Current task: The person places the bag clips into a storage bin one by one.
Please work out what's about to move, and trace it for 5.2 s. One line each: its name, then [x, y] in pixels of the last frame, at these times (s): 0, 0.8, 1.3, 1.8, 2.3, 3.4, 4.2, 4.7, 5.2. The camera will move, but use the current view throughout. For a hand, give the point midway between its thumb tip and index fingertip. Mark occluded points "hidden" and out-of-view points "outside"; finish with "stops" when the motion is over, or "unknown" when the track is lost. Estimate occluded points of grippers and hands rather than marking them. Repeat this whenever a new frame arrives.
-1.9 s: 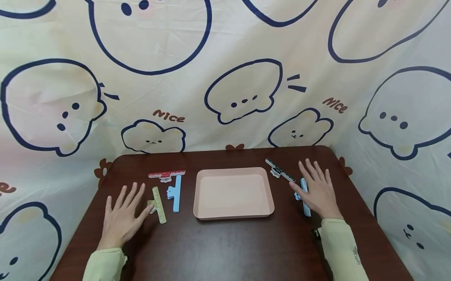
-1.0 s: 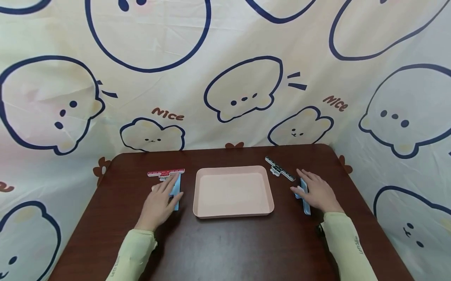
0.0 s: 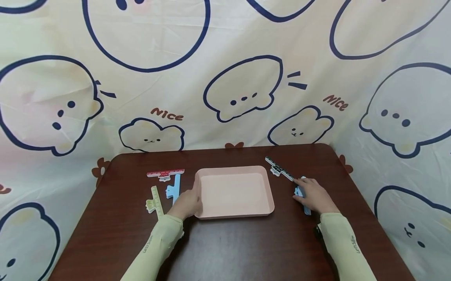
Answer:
light blue bag clip: [303, 194] [304, 193] [307, 194] [301, 184] [299, 180] [291, 173] [292, 173] stops
right hand: [290, 189] [292, 188] [298, 186] [298, 176] [296, 175] [292, 175] [292, 174] [294, 172] [295, 168]

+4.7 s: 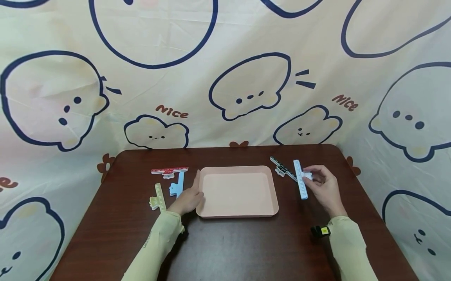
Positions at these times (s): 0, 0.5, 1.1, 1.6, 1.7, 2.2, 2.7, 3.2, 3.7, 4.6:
light blue bag clip: [301, 179] [301, 175] [301, 173] [302, 177] [302, 179] [301, 175] [300, 177] [295, 180] [292, 176] [276, 173]
right hand: [300, 173] [300, 169] [300, 171] [299, 173] [299, 173] [301, 171] [300, 172] [296, 174] [293, 171] [278, 171]

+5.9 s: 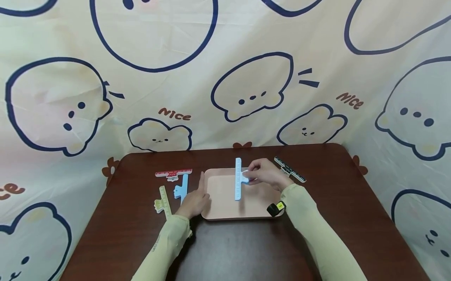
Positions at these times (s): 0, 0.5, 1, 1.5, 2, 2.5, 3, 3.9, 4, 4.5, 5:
light blue bag clip: [239, 179] [233, 181] [228, 183] [226, 187] [223, 189] [222, 192] [219, 192] [215, 196] stops
right hand: [240, 174] [234, 177] [229, 179] [226, 181] [223, 184] [221, 186] [220, 188] [216, 192] stops

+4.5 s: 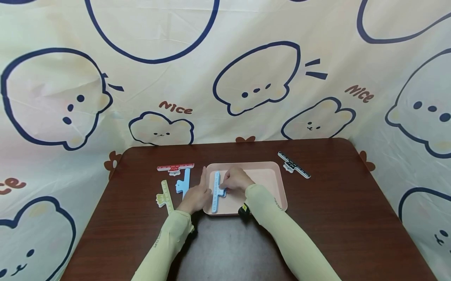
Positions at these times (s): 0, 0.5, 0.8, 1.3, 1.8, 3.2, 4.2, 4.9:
right hand: [217, 188] [216, 188] [216, 188] [215, 188] [215, 188] [233, 169] [279, 161] [284, 166]

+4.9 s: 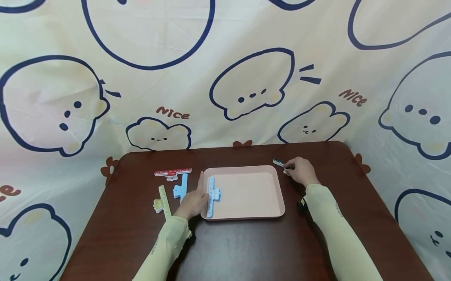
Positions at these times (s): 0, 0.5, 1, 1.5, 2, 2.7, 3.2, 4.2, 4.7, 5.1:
black patterned bag clip: [288, 166] [291, 171] [296, 168] [293, 164] [292, 164] [285, 166] [279, 168] [264, 174] [253, 178] [248, 180]
right hand: [281, 169] [286, 168] [296, 168] [292, 165] [291, 165] [284, 165] [278, 169] [263, 173] [252, 177] [247, 179]

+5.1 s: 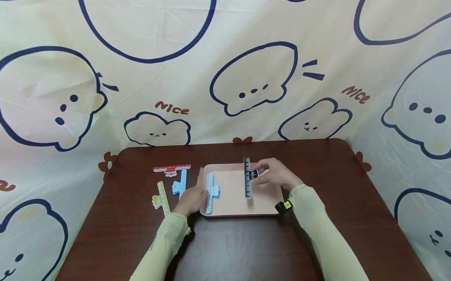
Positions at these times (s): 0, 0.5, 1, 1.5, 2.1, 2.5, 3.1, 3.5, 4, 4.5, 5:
black patterned bag clip: [248, 177] [242, 181] [237, 184] [233, 186] [229, 190] [227, 192] stops
right hand: [247, 177] [240, 180] [235, 183] [231, 186] [227, 189] [225, 192] [227, 189] [228, 190] [232, 185] [244, 175] [264, 171]

